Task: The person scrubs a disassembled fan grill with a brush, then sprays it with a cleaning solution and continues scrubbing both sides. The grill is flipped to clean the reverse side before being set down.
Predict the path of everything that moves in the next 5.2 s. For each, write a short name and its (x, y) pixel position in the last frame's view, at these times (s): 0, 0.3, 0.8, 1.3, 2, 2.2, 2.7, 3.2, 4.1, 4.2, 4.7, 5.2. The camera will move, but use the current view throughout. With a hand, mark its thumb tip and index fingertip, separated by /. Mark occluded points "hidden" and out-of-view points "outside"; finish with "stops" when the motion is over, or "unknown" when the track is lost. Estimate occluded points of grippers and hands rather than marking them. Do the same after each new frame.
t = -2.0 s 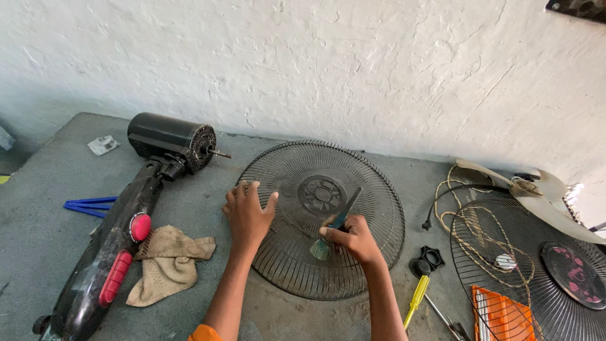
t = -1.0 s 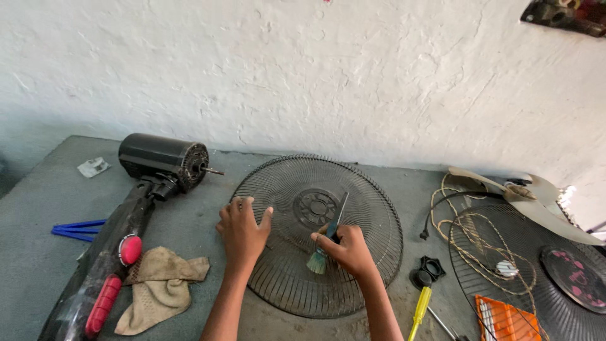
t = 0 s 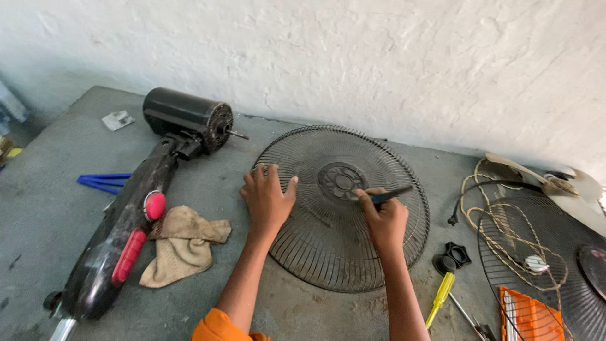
blue-handled paintbrush: (382, 198) (383, 201) (378, 202) (383, 204) (383, 204) (381, 203) (383, 201) (379, 203) (380, 191) (369, 195) (374, 190) (382, 190)
right hand: (358, 194)/(361, 195) (358, 199)/(359, 198) (350, 202)/(353, 204) (350, 204)/(355, 209) (356, 215)/(367, 221) (352, 215)/(369, 220) (352, 207)/(366, 216) (350, 216)/(364, 222) (365, 184)/(369, 179) (357, 188)/(360, 179) (360, 187)/(363, 179) (364, 188)/(367, 181)

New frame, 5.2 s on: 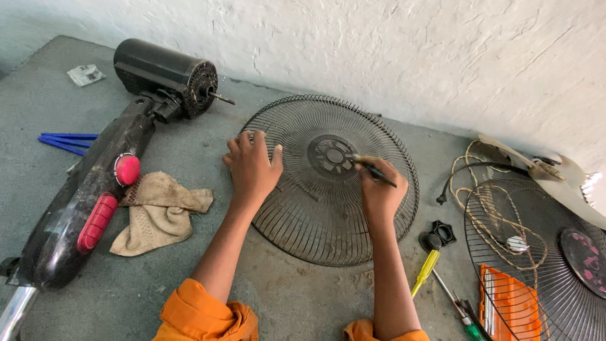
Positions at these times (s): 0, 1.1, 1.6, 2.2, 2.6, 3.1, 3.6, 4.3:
round black wire fan grill with open hub: (329, 175) (325, 177) (330, 179) (324, 182) (363, 92) (343, 137) (324, 165) (321, 134)
blue-handled paintbrush: (372, 170) (392, 172) (435, 185) (430, 184) (515, 190) (496, 184) (405, 172) (382, 185)
left hand: (278, 151)/(261, 139) (288, 152)/(267, 128) (276, 143)/(255, 136) (264, 142)/(246, 147) (248, 104)/(232, 107) (220, 117)/(231, 121) (240, 144)/(237, 108) (225, 137)/(212, 87)
right hand: (354, 167)/(357, 160) (371, 163)/(375, 160) (422, 172)/(423, 171) (416, 172)/(416, 187) (513, 170)/(493, 158) (482, 166)/(464, 161) (388, 172)/(397, 167) (366, 189)/(371, 179)

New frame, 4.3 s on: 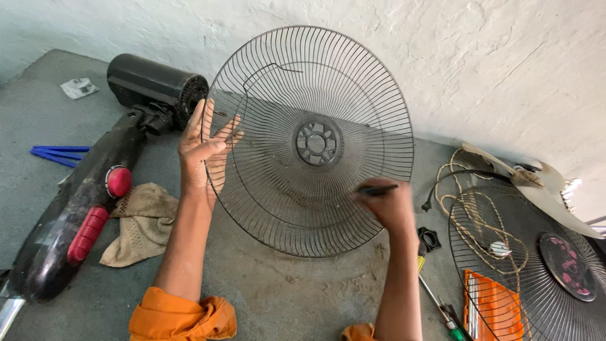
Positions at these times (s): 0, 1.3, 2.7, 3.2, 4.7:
round black wire fan grill with open hub: (311, 142) (304, 120) (328, 148) (320, 199) (278, 198)
blue-handled paintbrush: (371, 191) (410, 177) (444, 207) (450, 193) (382, 174)
left hand: (217, 147)/(204, 99) (206, 140)/(182, 102) (216, 121)/(214, 102) (211, 128)/(215, 109) (157, 137)/(181, 116)
right hand: (356, 195)/(360, 185) (393, 154)/(400, 151) (468, 190)/(473, 201) (448, 170)/(438, 170) (377, 162)/(375, 175)

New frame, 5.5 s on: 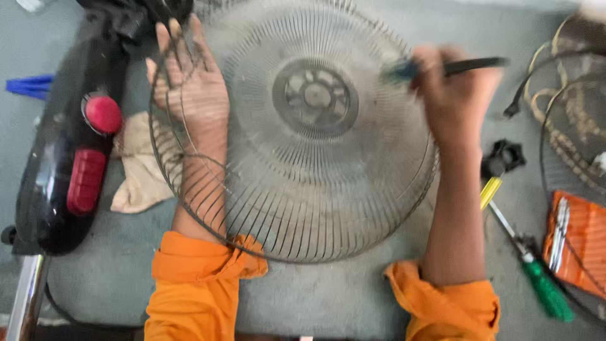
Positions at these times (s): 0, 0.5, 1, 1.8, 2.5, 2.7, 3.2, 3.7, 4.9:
round black wire fan grill with open hub: (305, 118) (303, 123) (310, 125) (306, 129) (304, 129) (303, 133) (312, 130) stops
blue-handled paintbrush: (436, 69) (435, 77) (442, 79) (434, 78) (416, 64) (418, 65) (420, 63) stops
left hand: (148, 62)/(162, 25) (144, 62)/(158, 24) (145, 61)/(159, 26) (143, 62)/(157, 24) (147, 62)/(161, 27) (147, 61)/(161, 28) (153, 59)/(165, 22) (151, 54)/(163, 20) (153, 43)/(152, 29)
right hand: (425, 48)/(416, 69) (422, 54)/(416, 81) (440, 55)/(421, 81) (405, 73)/(406, 87) (377, 77)/(399, 65) (376, 78)/(399, 66) (379, 79)/(397, 75) (380, 77)/(396, 76) (385, 74)/(396, 79)

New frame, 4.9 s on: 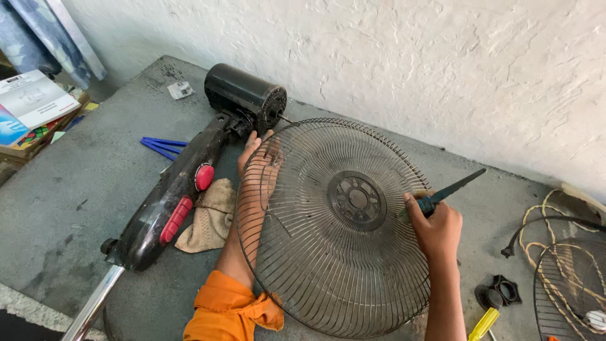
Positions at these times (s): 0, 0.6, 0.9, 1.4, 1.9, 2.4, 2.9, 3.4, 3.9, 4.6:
round black wire fan grill with open hub: (345, 221) (351, 226) (353, 222) (367, 258) (368, 251) stops
blue-handled paintbrush: (437, 197) (404, 214) (414, 213) (394, 328) (390, 300) (388, 253) stops
left hand: (256, 140)/(254, 130) (262, 148)/(286, 130) (263, 147)/(282, 126) (287, 187)/(282, 164) (332, 228)/(329, 211) (335, 221)/(331, 212) outside outside outside outside
right hand: (408, 197)/(416, 202) (370, 223)/(371, 222) (397, 208)/(408, 214) (373, 297)/(382, 285) (373, 302)/(390, 298) outside outside outside outside outside

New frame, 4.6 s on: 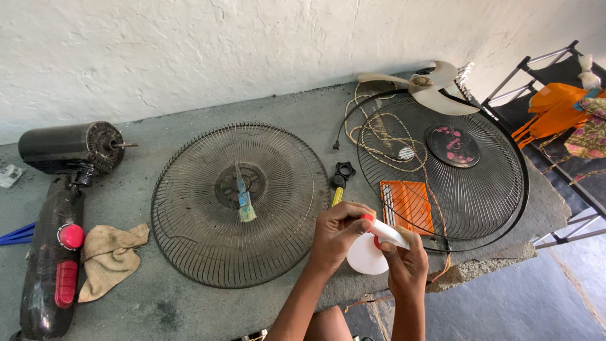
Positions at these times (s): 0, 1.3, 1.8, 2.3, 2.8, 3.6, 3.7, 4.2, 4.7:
blue-handled paintbrush: (243, 195) (243, 195) (243, 195) (243, 195) (243, 195) (155, 212) (145, 216) (140, 221) (140, 223)
white spray bottle with red nozzle: (376, 247) (372, 253) (372, 257) (371, 257) (376, 257) (370, 281) (369, 278) (351, 266) (293, 228)
left hand: (372, 224)/(373, 215) (371, 228)/(367, 222) (369, 228)/(370, 220) (365, 226)/(366, 221) (308, 207)/(305, 198) (159, 229)/(154, 212) (148, 232)/(143, 217) (149, 225)/(135, 219) (147, 225)/(138, 219)
right hand: (383, 245)/(391, 228) (384, 252)/(392, 235) (368, 257)/(381, 227) (367, 255)/(363, 233) (363, 256)/(356, 229) (345, 264)/(340, 244) (341, 263)/(339, 244) (322, 250)/(322, 235) (251, 225)/(244, 216)

